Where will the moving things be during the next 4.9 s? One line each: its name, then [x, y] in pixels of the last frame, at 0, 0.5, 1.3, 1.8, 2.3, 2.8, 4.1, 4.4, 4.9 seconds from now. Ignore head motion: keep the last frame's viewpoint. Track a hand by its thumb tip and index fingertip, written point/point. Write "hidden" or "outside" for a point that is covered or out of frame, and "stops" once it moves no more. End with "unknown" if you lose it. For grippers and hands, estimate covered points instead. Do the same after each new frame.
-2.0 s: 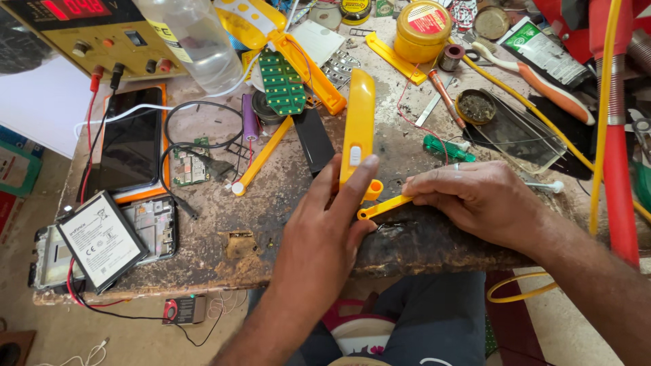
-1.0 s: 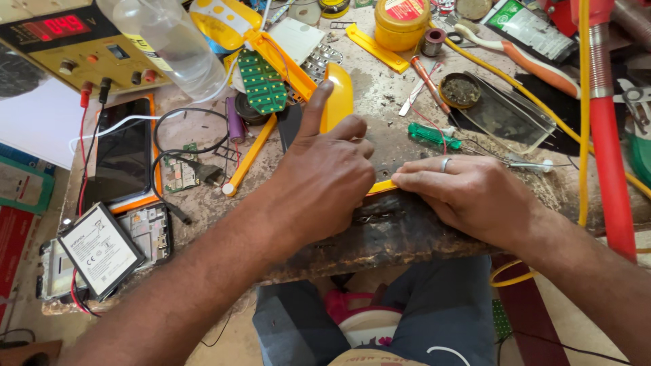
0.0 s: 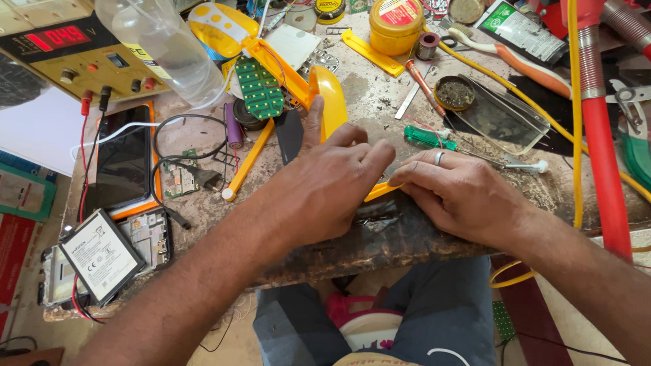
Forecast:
yellow lamp housing with white switch: [330, 114] [326, 117] [327, 116] [327, 118] [327, 119] [327, 119] [324, 120] [327, 128] [337, 136]
yellow plastic hinge arm: [386, 188] [385, 186] [394, 183] [388, 204] [386, 198] [385, 191] hidden [366, 189] [369, 189]
thin red and black wires: [427, 130] [382, 123] [374, 122] [376, 117] [379, 118] [377, 118] [373, 121] [375, 126] [376, 134]
left hand: [346, 193]/[379, 162] [352, 195]/[376, 164] [349, 197]/[380, 150] [359, 194]/[383, 144] [360, 193]/[388, 133] [355, 194]/[387, 135] [375, 186]/[387, 151] [364, 215]/[365, 190] [372, 235]/[362, 188]
right hand: [407, 191]/[397, 177] [413, 193]/[398, 181] [390, 194]/[400, 170] [398, 213]/[393, 192] [392, 200]/[385, 189] [394, 193]/[385, 183] [420, 204]/[372, 188] [413, 196]/[374, 187] [418, 195]/[375, 186]

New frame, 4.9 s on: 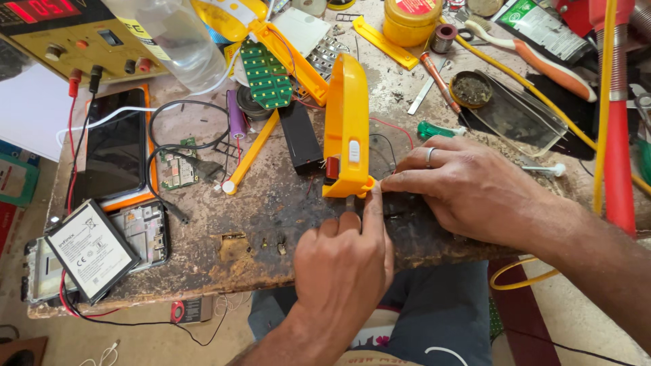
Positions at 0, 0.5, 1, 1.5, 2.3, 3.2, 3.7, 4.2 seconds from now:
yellow plastic hinge arm: [379, 187] [418, 178] [418, 183] [424, 182] [423, 177] [423, 170] stops
green-handled screwdriver: [439, 133] [439, 133] [439, 133] [439, 133] hidden [542, 160] [499, 118] [499, 118]
small metal screwdriver with white cap: [545, 170] [545, 170] [545, 170] [545, 170] [545, 170] [545, 170] [490, 168] hidden
thin red and black wires: [390, 129] [399, 136] [395, 131] [431, 170] [444, 159] [419, 121] stops
left hand: [380, 234]/[372, 185] [383, 229]/[372, 188] [386, 231]/[370, 188] [374, 228]/[369, 188] [397, 198]/[370, 195] [392, 188]/[375, 206] [389, 189]/[375, 199] [388, 190]/[375, 197]
right hand: [429, 194]/[385, 184] [432, 157]/[438, 147] [424, 209]/[415, 172] [444, 172]/[440, 160] [464, 159]/[457, 147] [548, 190]/[561, 169] [509, 182]/[504, 166] [446, 179]/[440, 147]

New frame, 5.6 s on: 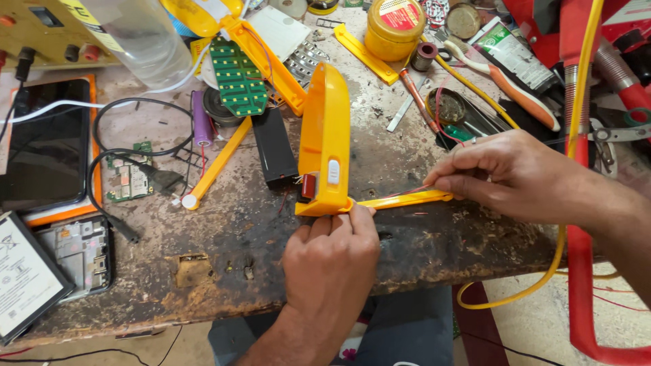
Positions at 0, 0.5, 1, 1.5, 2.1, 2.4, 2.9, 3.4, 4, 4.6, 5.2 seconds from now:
thin red and black wires: [431, 184] [453, 180] [483, 152] [485, 151] [489, 151] [495, 178] [455, 208] [449, 207] [486, 161] [473, 144] [473, 141]
left hand: [369, 212]/[351, 211] [370, 210]/[350, 227] [370, 211]/[347, 221] [350, 222]/[351, 212] [358, 222]/[346, 206] [358, 224]/[346, 210] [359, 220]/[352, 215] [363, 213]/[354, 218] [380, 205]/[356, 227] [353, 212]/[346, 211] [352, 217]/[344, 204]
right hand: [442, 190]/[428, 178] [452, 178]/[443, 180] [449, 198]/[462, 193] [457, 198]/[455, 188] [455, 201]/[448, 180] [471, 210]/[432, 194] [461, 220]/[444, 184] [460, 217]/[445, 202] [441, 209]/[443, 197] [442, 207]/[446, 198] [438, 197]/[450, 191]

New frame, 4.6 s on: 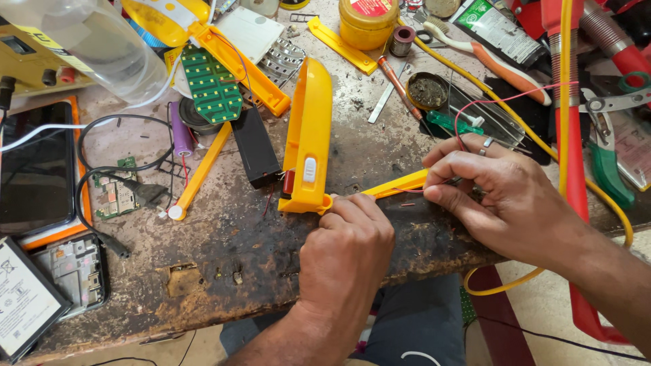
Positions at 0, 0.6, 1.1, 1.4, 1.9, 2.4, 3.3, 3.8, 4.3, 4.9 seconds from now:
yellow plastic hinge arm: [387, 188] [383, 187] [380, 187] [377, 188] [378, 187] [345, 199] [384, 185] stops
thin red and black wires: [458, 127] [458, 124] [451, 124] [447, 122] [415, 151] [391, 125] [423, 191] [429, 191] [401, 189] [479, 136]
left hand: [343, 207]/[335, 206] [342, 212]/[333, 200] [342, 209]/[335, 203] [351, 228]/[328, 200] [377, 235]/[334, 199] [402, 250]/[362, 202] [395, 257]/[358, 201] [391, 259]/[357, 205] [402, 253]/[374, 197] [401, 255]/[356, 200]
right hand: [432, 195]/[436, 184] [428, 184]/[440, 177] [423, 178]/[434, 172] [423, 179]/[431, 171] [404, 224]/[380, 200] [373, 200]/[372, 193] [425, 177]/[421, 151] [427, 177]/[423, 168] [404, 200]/[420, 178] [423, 198]/[398, 181]

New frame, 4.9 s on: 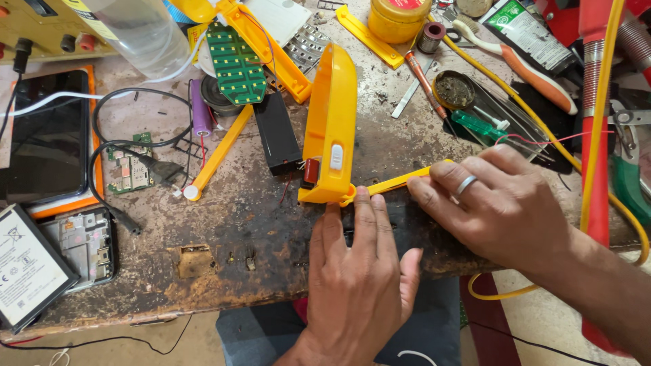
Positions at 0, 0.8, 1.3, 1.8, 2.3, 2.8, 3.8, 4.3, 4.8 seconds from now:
thin red and black wires: [503, 140] [419, 183] [435, 179] [462, 160] [466, 157] [444, 142] [416, 97] [407, 100] [402, 96]
left hand: [414, 254]/[373, 196] [413, 254]/[373, 192] [412, 254]/[374, 186] [411, 253]/[373, 185] [410, 248]/[374, 181] [409, 247]/[378, 178] stops
right hand: [440, 199]/[417, 180] [429, 190]/[442, 178] [444, 183]/[451, 162] [438, 167]/[447, 152] [430, 169]/[449, 160] [447, 147]/[444, 137] [401, 179]/[395, 167] stops

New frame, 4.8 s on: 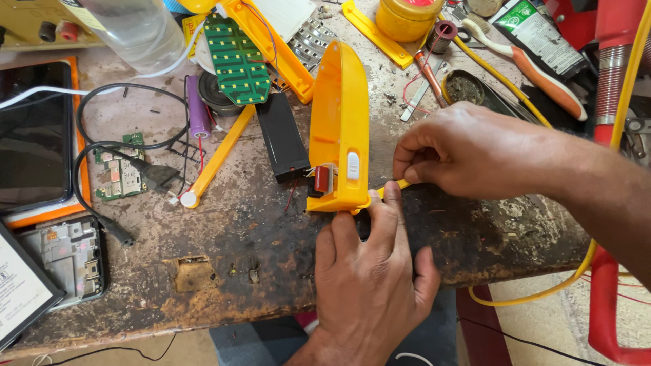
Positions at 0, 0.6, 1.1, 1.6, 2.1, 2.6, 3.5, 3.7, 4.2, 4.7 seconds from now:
yellow plastic hinge arm: [400, 185] [399, 186] [410, 179] [399, 187] [409, 192] [426, 186] [425, 185] [427, 185] [411, 188] [433, 181]
thin red and black wires: [409, 98] [404, 96] [415, 101] [438, 148] [412, 99] [459, 121] [446, 177] stops
left hand: [422, 255]/[387, 184] [425, 256]/[386, 185] [421, 252]/[384, 186] [415, 254]/[377, 191] [409, 212]/[383, 175] [403, 207]/[401, 182] [405, 206]/[404, 177] [408, 206]/[406, 184] [405, 209]/[429, 175] [405, 202]/[408, 190]
right hand: [403, 182]/[397, 172] [418, 180]/[421, 174] [465, 162]/[462, 143] [446, 183]/[443, 171] [461, 182]/[415, 163] [446, 183]/[433, 170] [453, 181]/[452, 173] [458, 190]/[451, 178] [461, 192]/[457, 177] [456, 185]/[451, 175]

